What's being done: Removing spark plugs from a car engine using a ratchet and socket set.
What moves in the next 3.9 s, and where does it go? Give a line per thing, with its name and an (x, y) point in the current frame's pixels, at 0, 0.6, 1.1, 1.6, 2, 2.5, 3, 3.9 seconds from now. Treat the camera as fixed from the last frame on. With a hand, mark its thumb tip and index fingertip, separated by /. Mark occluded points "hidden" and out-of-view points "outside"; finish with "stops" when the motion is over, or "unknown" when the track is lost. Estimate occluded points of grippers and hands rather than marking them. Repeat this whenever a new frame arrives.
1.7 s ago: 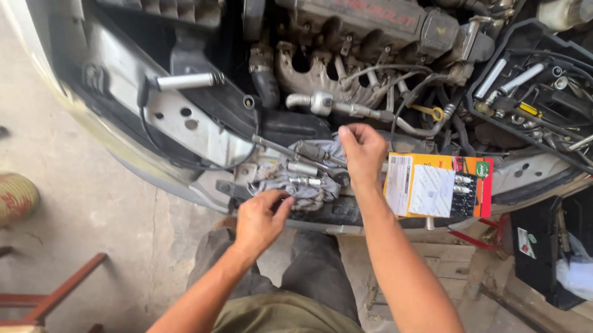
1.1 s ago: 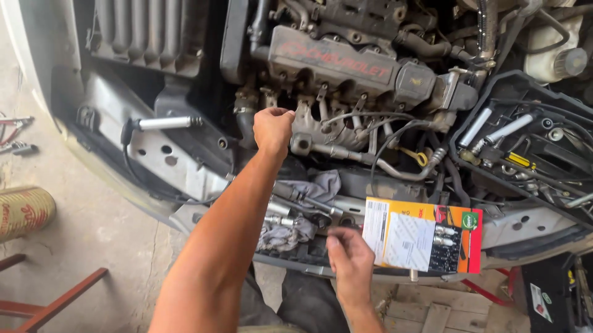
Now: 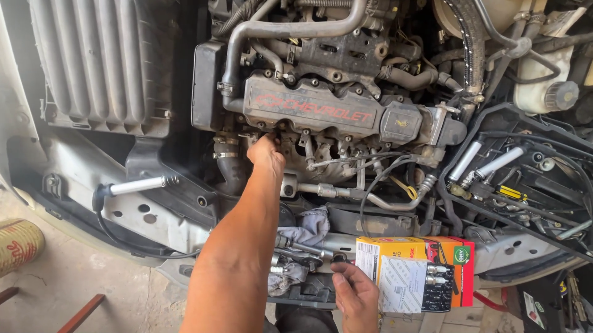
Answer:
left hand: (272, 141)/(263, 144) (272, 139)/(268, 138) (272, 143)/(271, 138) (276, 139)/(275, 139) (274, 139)/(272, 139) (275, 142)/(274, 139) (275, 142)/(272, 139) (299, 257)/(302, 248)

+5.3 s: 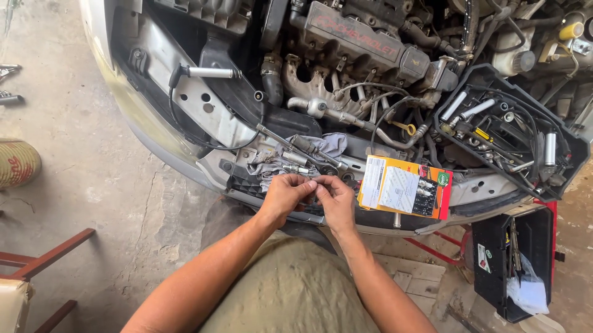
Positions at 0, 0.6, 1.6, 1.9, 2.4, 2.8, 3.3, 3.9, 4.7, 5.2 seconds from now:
chrome ratchet handle: hidden hidden hidden hidden (306, 189) (313, 135) (349, 179) (331, 178) (339, 169) (320, 162)
dark spark plug socket with extension bar: (309, 149) (309, 149) (309, 149) (309, 149) (309, 149) (309, 149) (309, 149) (309, 149) (320, 150) (291, 111)
left hand: (316, 183)/(313, 185) (293, 171)/(293, 173) (238, 186)/(238, 193) (257, 206)/(259, 211) (232, 207)/(236, 205) (269, 154)/(272, 149) (273, 165)/(275, 159) (274, 163)/(277, 161) (268, 164)/(270, 155) (297, 100)/(299, 103)
right hand: (316, 184)/(314, 180) (294, 167)/(292, 162) outside (34, 151)/(13, 148) (292, 199)/(307, 177) (309, 145)/(316, 126) (333, 175)/(343, 171) (322, 174)/(328, 164) (323, 168)/(329, 159) (312, 169)/(316, 146)

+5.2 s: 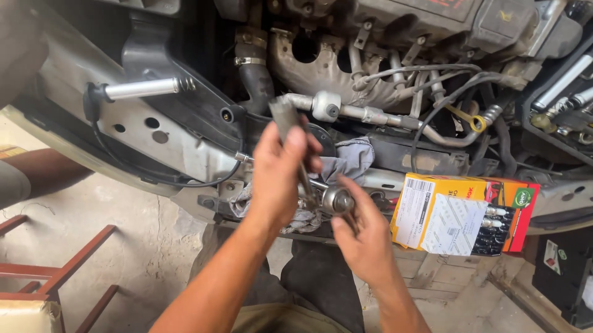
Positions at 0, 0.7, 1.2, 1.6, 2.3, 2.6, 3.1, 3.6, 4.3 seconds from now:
chrome ratchet handle: (345, 208) (317, 261) (314, 262) (324, 264) (324, 255) (333, 264) (312, 258) (319, 133) (348, 96)
dark spark plug socket with extension bar: (293, 141) (326, 162) (324, 181) (322, 188) (295, 177) (312, 189) (276, 156) (315, 74) (312, 58)
left hand: (300, 132)/(305, 126) (323, 164)/(352, 157) (318, 186)/(346, 178) (312, 196)/(343, 195) (278, 185)/(316, 188) (301, 201)/(329, 202) (267, 137)/(292, 156) (322, 87)/(325, 91) (314, 68)/(319, 75)
right hand: (333, 220)/(338, 181) (302, 250)/(299, 216) (308, 240)/(306, 211) (326, 232)/(324, 214) (331, 236)/(337, 205) (360, 223)/(336, 208) (335, 245)/(318, 205) (323, 152)/(330, 141) (340, 96)/(350, 79)

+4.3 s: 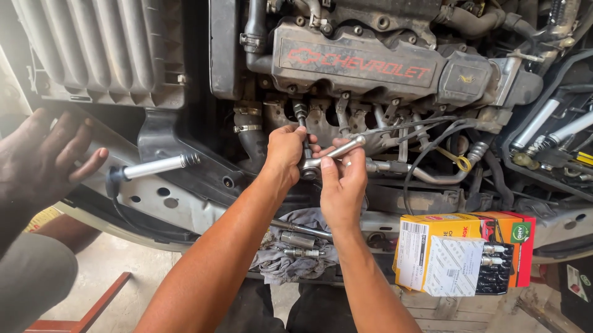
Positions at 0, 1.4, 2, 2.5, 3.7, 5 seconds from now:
chrome ratchet handle: (335, 153) (322, 135) (323, 131) (324, 138) (286, 126) (318, 140)
left hand: (303, 128)/(309, 132) (302, 130)/(308, 134) (302, 130)/(306, 131) (302, 130)/(308, 138) (307, 119)/(309, 125) (300, 115)/(312, 123)
right hand: (326, 157)/(334, 141) (281, 262)/(286, 261) (347, 230)/(351, 224) (323, 135)/(326, 136) (286, 136)/(288, 127) (328, 140)/(326, 131)

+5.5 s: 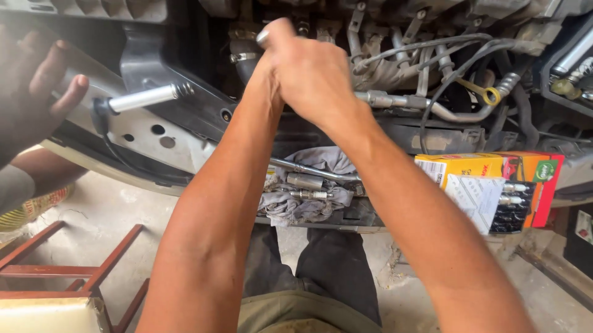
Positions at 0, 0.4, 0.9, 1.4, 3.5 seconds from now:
chrome ratchet handle: (266, 41) (291, 37) (312, 56) (335, 73) (337, 69)
right hand: (285, 67)/(280, 39) (293, 58)/(283, 32) (325, 45)/(322, 29) (354, 57)/(350, 46) (352, 35)/(347, 36)

